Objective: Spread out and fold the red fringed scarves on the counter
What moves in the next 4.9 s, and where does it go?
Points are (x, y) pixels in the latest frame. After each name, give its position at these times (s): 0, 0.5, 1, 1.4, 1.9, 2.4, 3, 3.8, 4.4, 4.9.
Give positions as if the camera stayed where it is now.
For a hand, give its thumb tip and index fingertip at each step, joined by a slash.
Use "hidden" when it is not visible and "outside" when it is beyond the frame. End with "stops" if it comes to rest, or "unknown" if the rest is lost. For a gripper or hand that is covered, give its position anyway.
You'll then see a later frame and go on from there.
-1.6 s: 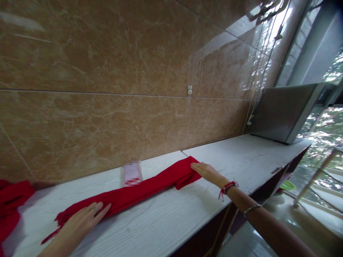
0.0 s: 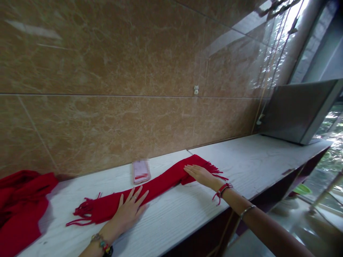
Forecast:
red fringed scarf: (158, 186) (153, 189) (152, 191) (149, 192) (150, 189) (150, 188) (154, 188) (156, 189) stops
left hand: (147, 205)/(148, 192) (138, 204)/(144, 198) (124, 209)/(139, 201) (132, 209)/(135, 195) (105, 202)/(109, 197) (97, 207)/(103, 201) (101, 210)/(105, 208) (86, 210)/(79, 218) (76, 234)/(84, 226) (79, 226)/(84, 221)
right hand: (193, 174)/(184, 170) (169, 190)/(165, 187) (174, 189)/(168, 187) (158, 197)/(154, 187) (145, 206)/(143, 194) (130, 196)/(131, 193) (125, 192)/(121, 191) (129, 199)/(120, 198) stops

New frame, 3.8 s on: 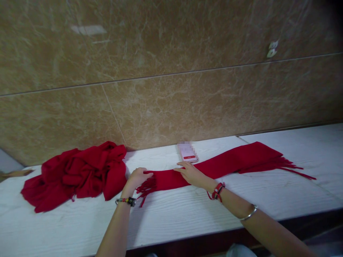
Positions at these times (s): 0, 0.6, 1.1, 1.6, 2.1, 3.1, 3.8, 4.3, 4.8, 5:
left hand: (152, 173)/(147, 178) (149, 188)/(153, 184) (151, 184)/(153, 181) (144, 178)/(146, 178) (142, 179)/(144, 181) (138, 186)/(132, 195) (142, 194)/(143, 192) (144, 184)/(149, 177) (159, 188)/(163, 176) (159, 187)/(162, 177)
right hand: (183, 172)/(174, 170) (182, 173)/(175, 170) (182, 173)/(175, 170) (181, 174)/(174, 171) (181, 174)/(174, 171) (181, 174)/(174, 171) (181, 174)/(174, 171) (177, 179)/(170, 172) (179, 187)/(174, 174) (195, 180)/(191, 168)

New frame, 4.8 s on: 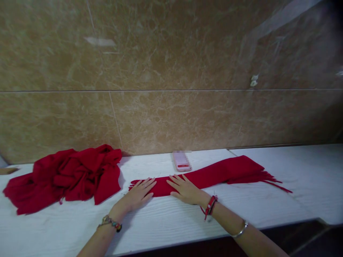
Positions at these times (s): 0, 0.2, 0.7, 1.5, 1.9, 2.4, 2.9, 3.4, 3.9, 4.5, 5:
red fringed scarf: (203, 177) (203, 176) (201, 177) (201, 177) (198, 177) (198, 179) (197, 180) (196, 178) (224, 162) (238, 165) (243, 158)
left hand: (153, 193)/(157, 183) (153, 193)/(157, 183) (162, 185)/(165, 182) (161, 190)/(165, 180) (160, 185)/(163, 179) (156, 181)/(154, 182) (153, 182)/(153, 181) (154, 175)/(155, 173) (207, 125)/(212, 127) (236, 155)/(230, 150) (229, 145)/(224, 149)
right hand: (172, 193)/(168, 181) (188, 188)/(185, 176) (175, 190)/(172, 178) (183, 190)/(181, 177) (192, 192)/(185, 187) (172, 197)/(169, 195) (159, 199)/(155, 197) (160, 189)/(160, 189) (227, 140)/(221, 137) (263, 153)/(260, 148) (278, 133)/(277, 128)

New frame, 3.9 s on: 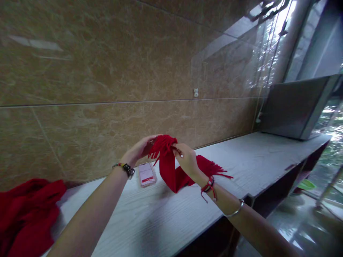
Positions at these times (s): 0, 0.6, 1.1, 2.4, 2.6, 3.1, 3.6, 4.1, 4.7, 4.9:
red fringed scarf: (176, 171) (195, 168) (197, 160) (202, 163) (197, 166) (192, 169) (195, 168) (197, 169) (196, 173) (196, 174)
left hand: (158, 138)/(164, 138) (191, 159)/(188, 155) (184, 151)/(182, 155) (196, 166)/(197, 162) (180, 157)/(180, 153) (175, 159)/(175, 157) (184, 159)/(186, 156) (186, 161)/(189, 157) (194, 167)/(191, 163) (194, 171)/(191, 165)
right hand: (175, 150)/(170, 147) (212, 152)/(210, 148) (216, 135)/(215, 130) (215, 145)/(213, 138) (201, 149)/(194, 142) (195, 162)/(192, 158) (201, 157)/(199, 151) (206, 156)/(202, 152) (197, 165)/(192, 160) (197, 166)/(193, 162)

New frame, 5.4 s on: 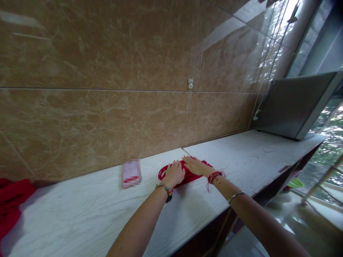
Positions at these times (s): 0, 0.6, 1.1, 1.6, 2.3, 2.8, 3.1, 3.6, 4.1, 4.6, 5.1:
red fringed scarf: (186, 173) (184, 171) (174, 176) (111, 210) (93, 214) (99, 213) (98, 214) (91, 218) (90, 221) (93, 219) (88, 229)
left hand: (183, 167)/(181, 162) (186, 186)/(182, 166) (166, 187)/(170, 172) (91, 233)/(106, 204) (80, 219)/(90, 201) (100, 203)/(106, 190) (98, 207)/(104, 192) (85, 215)/(96, 198) (77, 230)/(96, 210) (77, 223)/(91, 208) (59, 233)/(82, 204)
right hand: (186, 165)/(182, 160) (191, 174)/(186, 165) (185, 182)/(175, 170) (125, 216)/(114, 200) (112, 208)/(112, 182) (127, 204)/(122, 199) (126, 208)/(124, 199) (120, 195)/(118, 185) (112, 207)/(116, 183) (113, 225)/(113, 184) (103, 211)/(94, 217)

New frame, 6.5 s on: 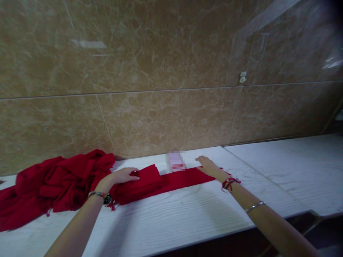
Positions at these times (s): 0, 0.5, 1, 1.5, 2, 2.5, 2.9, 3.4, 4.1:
left hand: (139, 178)/(140, 172) (186, 182)/(185, 171) (184, 189)/(187, 181) (187, 182)/(191, 180) (185, 184)/(189, 183) (183, 181)/(186, 181) (183, 183)/(188, 185) (182, 181)/(186, 181) (180, 183)/(189, 184)
right hand: (197, 169)/(194, 162) (202, 170)/(198, 164) (222, 167)/(214, 167) (214, 176)/(210, 175) (211, 179)/(207, 177) (209, 177)/(204, 176) (214, 183)/(207, 181) (210, 176)/(205, 175) (214, 179)/(208, 177)

